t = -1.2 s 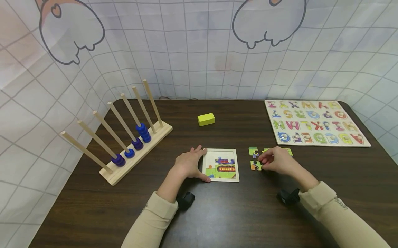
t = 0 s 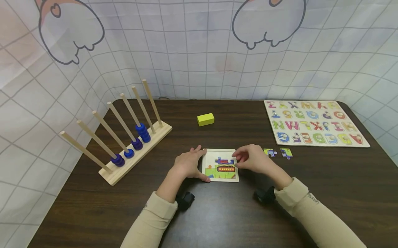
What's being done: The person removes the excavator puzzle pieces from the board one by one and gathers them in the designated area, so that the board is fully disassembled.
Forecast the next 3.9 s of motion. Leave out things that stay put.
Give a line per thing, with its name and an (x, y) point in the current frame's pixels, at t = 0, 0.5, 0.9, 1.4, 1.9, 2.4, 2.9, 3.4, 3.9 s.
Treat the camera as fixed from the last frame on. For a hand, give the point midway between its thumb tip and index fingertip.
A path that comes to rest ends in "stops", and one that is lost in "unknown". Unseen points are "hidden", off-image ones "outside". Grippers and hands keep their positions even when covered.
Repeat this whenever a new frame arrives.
purple and red puzzle piece: (221, 163) (221, 163) (220, 162) (221, 163) (220, 162) (221, 161) (228, 160) (247, 160) (265, 161)
right hand: (232, 160) (220, 160) (218, 163) (219, 163) (219, 163) (219, 163) (228, 160) (246, 159) (263, 161)

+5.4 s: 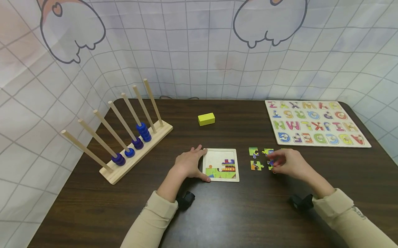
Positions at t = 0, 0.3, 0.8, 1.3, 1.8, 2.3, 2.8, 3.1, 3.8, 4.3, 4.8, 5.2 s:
purple striped puzzle piece: (229, 163) (229, 163) (229, 163) (229, 163) (229, 163) (230, 163) (230, 162) (230, 162) (248, 161) (272, 161) (288, 163) (291, 165)
right hand: (266, 162) (257, 161) (241, 163) (230, 163) (229, 163) (228, 164) (228, 164) (229, 163) (247, 162) (270, 163) (285, 163) (288, 164)

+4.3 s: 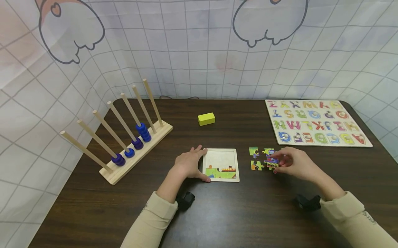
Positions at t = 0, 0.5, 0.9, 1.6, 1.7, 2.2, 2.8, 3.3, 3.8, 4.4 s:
purple striped puzzle piece: (272, 161) (289, 163) stops
right hand: (270, 163) (286, 163) (289, 164) (282, 163) (279, 162) (260, 162) (235, 163) (219, 168) (212, 170) (212, 171)

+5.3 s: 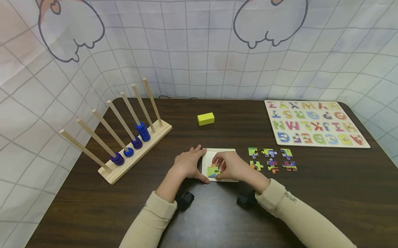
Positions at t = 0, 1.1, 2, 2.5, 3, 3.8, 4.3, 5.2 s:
green and blue corner puzzle piece: (213, 172) (252, 180) (258, 182) stops
right hand: (214, 170) (250, 178) (256, 180) (248, 178) (235, 174) (220, 172) stops

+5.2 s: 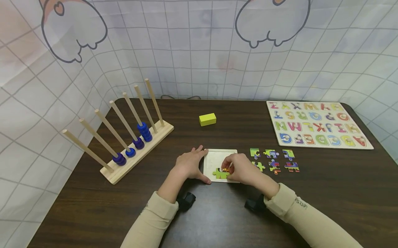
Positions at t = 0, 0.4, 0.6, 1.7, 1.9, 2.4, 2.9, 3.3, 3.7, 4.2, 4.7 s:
green puzzle piece with tabs: (221, 174) (222, 173) (225, 172) (262, 178) (269, 180) (278, 184) stops
right hand: (224, 173) (224, 171) (227, 169) (263, 175) (269, 176) (278, 180) (279, 181) (274, 178) (257, 175) (236, 170) (229, 172)

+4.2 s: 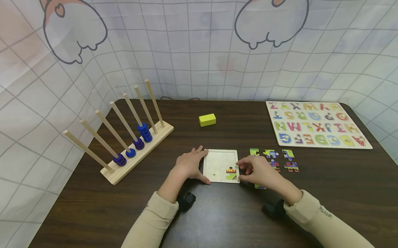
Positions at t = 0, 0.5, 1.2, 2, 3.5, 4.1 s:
green corner puzzle piece with orange track: (231, 174) (231, 173) (231, 174) (233, 173) (293, 181) (297, 183)
right hand: (236, 170) (229, 172) (229, 173) (232, 172) (289, 179) (293, 181)

